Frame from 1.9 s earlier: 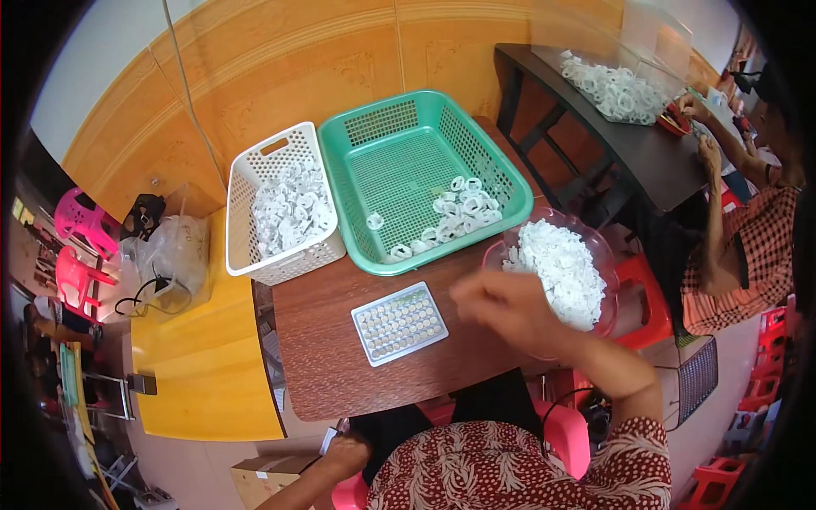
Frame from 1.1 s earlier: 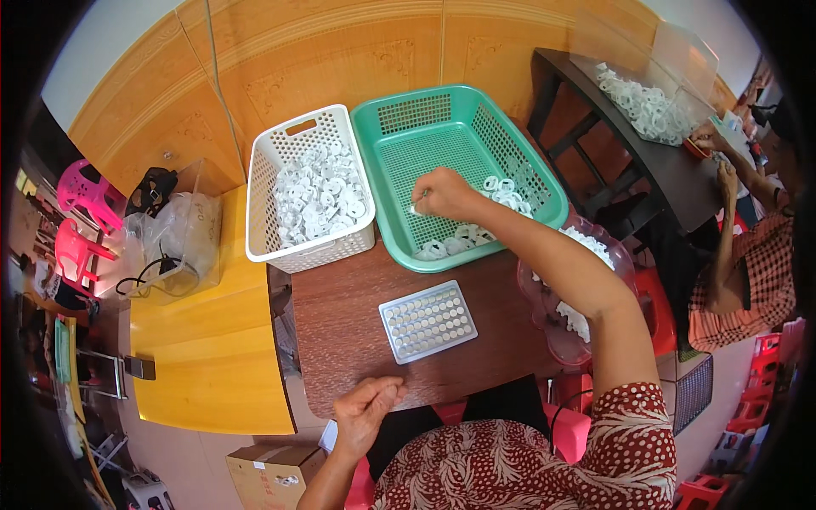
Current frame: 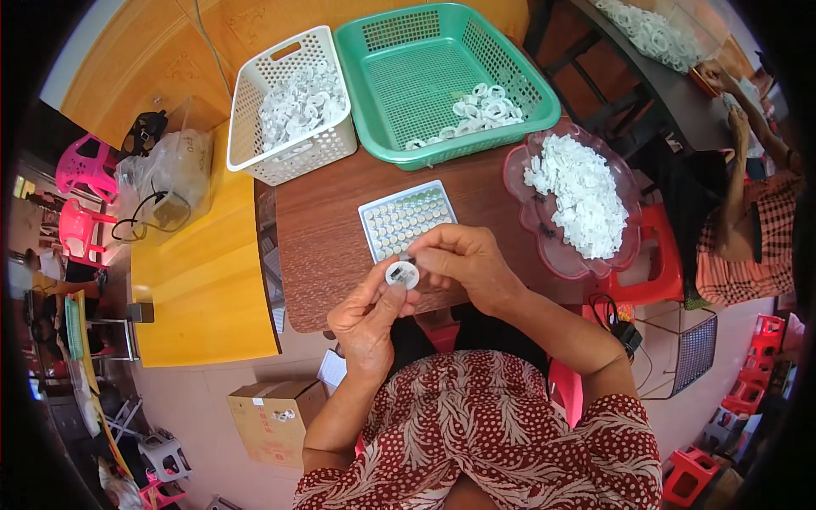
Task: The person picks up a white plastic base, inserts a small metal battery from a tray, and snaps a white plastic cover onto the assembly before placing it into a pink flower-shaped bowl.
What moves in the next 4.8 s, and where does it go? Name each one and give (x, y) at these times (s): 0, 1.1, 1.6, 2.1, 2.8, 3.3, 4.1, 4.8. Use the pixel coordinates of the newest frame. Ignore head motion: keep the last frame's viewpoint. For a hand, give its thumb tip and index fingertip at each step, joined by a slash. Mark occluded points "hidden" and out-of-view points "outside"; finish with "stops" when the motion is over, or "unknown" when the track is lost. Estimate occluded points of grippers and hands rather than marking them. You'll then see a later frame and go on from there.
round white plastic base: (402, 275) (413, 298) (398, 299) (400, 293) (405, 279) (416, 287) (414, 294) (405, 303)
small silver button battery: hidden hidden hidden (448, 224) (438, 248) (430, 267) (418, 296) hidden
left hand: (401, 285)/(392, 258) (402, 288)/(417, 283) (384, 291)/(400, 285) (384, 284)/(402, 280) (393, 280)/(405, 267) (410, 296)/(410, 275) (411, 300)/(412, 279) (406, 302)/(411, 292)
right hand: (420, 258)/(411, 257) (553, 227)/(554, 219) (454, 235)/(452, 229) (457, 232)/(460, 233) (448, 250)/(452, 246) (426, 291)/(427, 281) (425, 292)/(431, 286) (459, 235)/(454, 229)

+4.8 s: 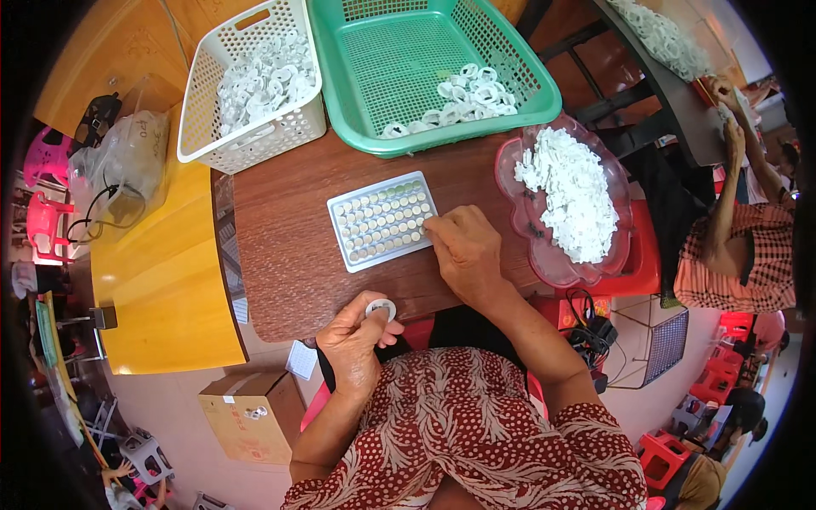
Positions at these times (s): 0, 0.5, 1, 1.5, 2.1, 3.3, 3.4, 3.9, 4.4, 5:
round white plastic base: (380, 310) (382, 307) (384, 303) (393, 301) (401, 307) (401, 314) (402, 314) (405, 314) (406, 316) (391, 285)
small silver button battery: hidden hidden (418, 228) (403, 293) (404, 308) hidden hidden (409, 321) (409, 317) (394, 286)
left hand: (381, 309)/(387, 299) (385, 306)/(389, 296) (385, 302)/(389, 290) (399, 310)/(395, 285) (406, 322)/(398, 293) (409, 326)/(403, 298) (408, 328)/(403, 298) (409, 329)/(404, 299) (411, 330)/(405, 300) (397, 300)/(392, 270)
right hand: (440, 235)/(435, 229) (429, 230)/(434, 226) (432, 233)/(432, 230) (415, 311)/(413, 290) (413, 321)/(414, 316) (416, 317)/(414, 312) (415, 320)/(415, 314) (420, 321)/(420, 317) (417, 321)/(420, 313) (421, 269)/(425, 262)

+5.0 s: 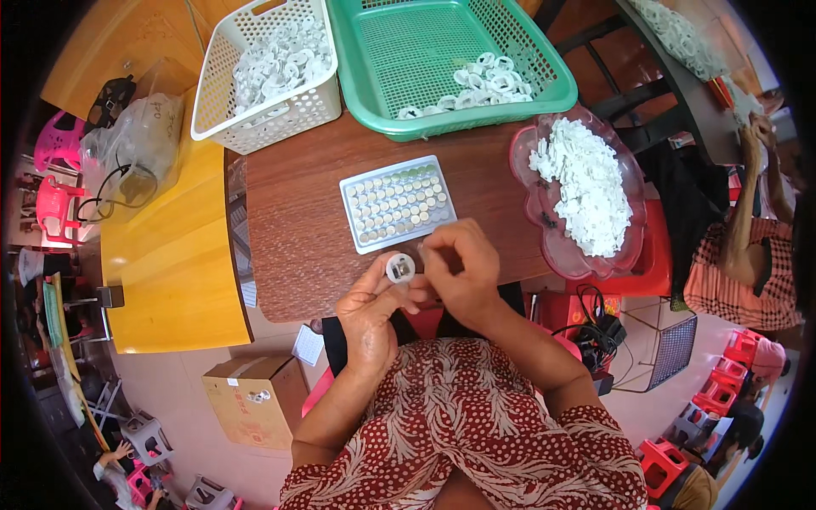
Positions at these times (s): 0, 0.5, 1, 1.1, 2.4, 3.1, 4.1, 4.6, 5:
round white plastic base: (400, 268) (395, 267) (399, 268) (398, 251) (394, 217) (394, 242) (401, 265) (393, 266) (395, 270)
left hand: (405, 283)/(402, 253) (398, 281)/(395, 254) (405, 284)/(399, 251) (406, 272)/(399, 240) (394, 232)/(392, 202) (393, 256)/(392, 224) (403, 279)/(405, 248) (394, 280)/(393, 248) (396, 281)/(396, 252)
right hand: (430, 253)/(435, 245) (430, 253)/(428, 245) (414, 273)/(411, 263) (417, 258)/(417, 249) (400, 223)/(401, 217) (421, 240)/(427, 234) (413, 262)/(422, 259) (462, 227)/(463, 218) (444, 222)/(444, 216)

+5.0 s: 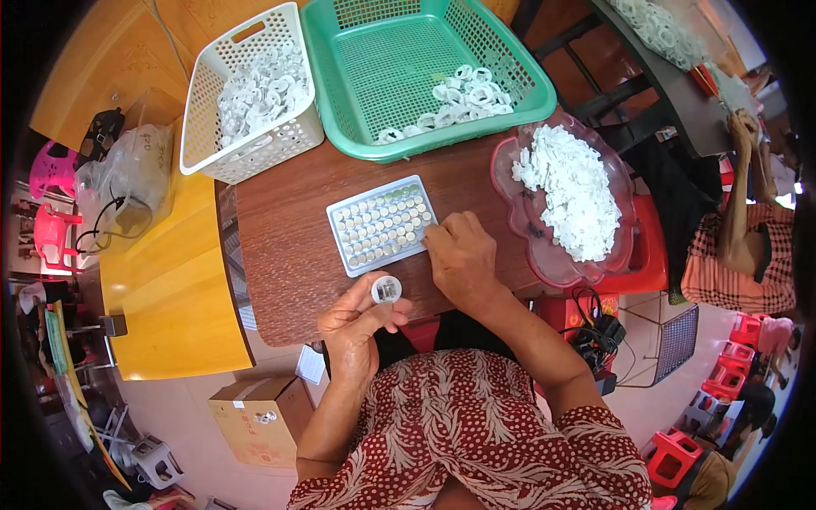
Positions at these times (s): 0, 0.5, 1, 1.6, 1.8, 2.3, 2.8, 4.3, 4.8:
round white plastic base: (386, 291) (388, 287) (383, 297) (375, 303) (376, 303) (379, 309) (382, 313) (390, 308) (389, 304)
small silver button battery: hidden (417, 251) (396, 290) (388, 303) (387, 304) (387, 308) (388, 312) hidden hidden
left hand: (387, 301)/(386, 273) (390, 296)/(389, 273) (386, 296)/(388, 289) (377, 306)/(381, 293) (378, 309)/(382, 296) (380, 312)/(384, 300) (383, 314)/(386, 305) (396, 313)/(397, 299) (392, 314)/(397, 298)
right hand: (432, 240)/(431, 235) (429, 251)/(432, 248) (405, 291)/(408, 284) (397, 304)/(396, 298) (398, 309)/(395, 301) (401, 317)/(395, 306) (400, 314)/(399, 308) (405, 326)/(412, 317) (403, 311)/(405, 304)

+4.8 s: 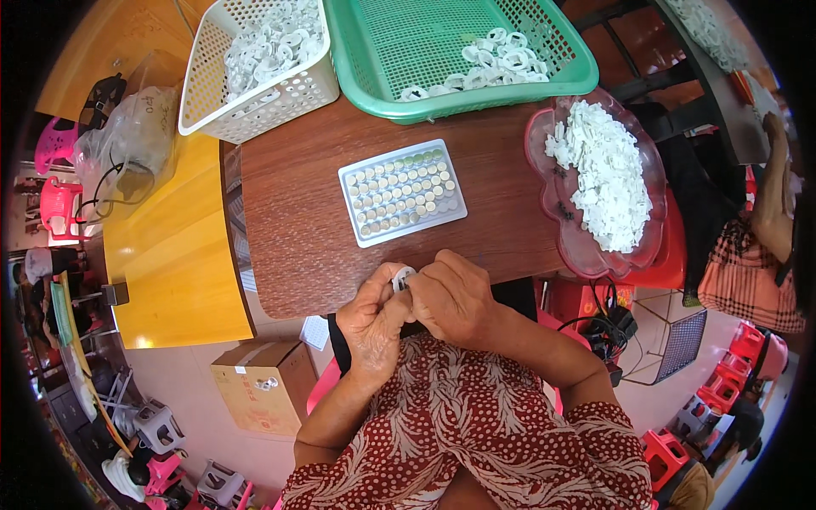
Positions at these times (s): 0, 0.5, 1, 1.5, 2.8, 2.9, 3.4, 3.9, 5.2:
round white plastic base: (403, 279) (400, 273) (395, 278) (388, 271) (384, 280) (387, 278) (394, 279) (394, 279) (391, 285)
left hand: (405, 291)/(412, 274) (404, 286)/(410, 272) (397, 290)/(405, 275) (393, 282)/(398, 265) (379, 279)/(385, 272) (370, 271)/(387, 265) (389, 286)/(392, 263) (392, 290)/(396, 261) (385, 293)/(400, 273)
right hand: (418, 288)/(421, 282) (414, 286)/(416, 274) (407, 293)/(416, 280) (403, 288)/(415, 278) (398, 280)/(403, 272) (395, 278)/(400, 271) (402, 280)/(408, 271) (407, 283)/(407, 275) (402, 289)/(406, 279)

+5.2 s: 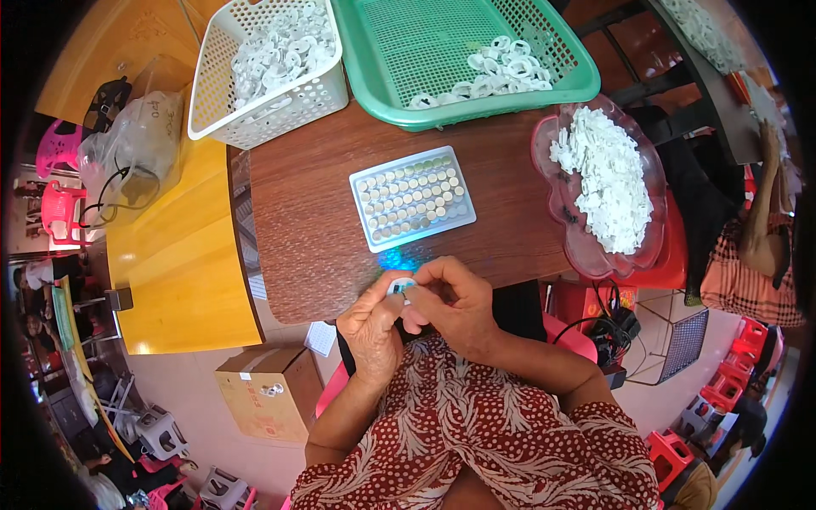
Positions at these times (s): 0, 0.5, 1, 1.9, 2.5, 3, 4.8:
round white plastic base: (402, 289) (399, 294) (415, 291) (427, 275) (407, 269) (410, 277) (411, 284)
small white plastic cover: hidden hidden hidden (567, 216) (425, 265) (413, 277) (414, 284)
left hand: (396, 298)/(411, 278) (395, 293)/(407, 280) (414, 289)/(416, 272) (436, 288)/(431, 255) (420, 287)/(405, 245) (424, 293)/(416, 256) (424, 297)/(418, 262)
right hand: (412, 293)/(416, 284) (411, 297)/(417, 289) (611, 219)/(608, 210) (574, 218)/(570, 212) (438, 260)/(434, 256) (426, 275)/(423, 266) (428, 286)/(426, 276)

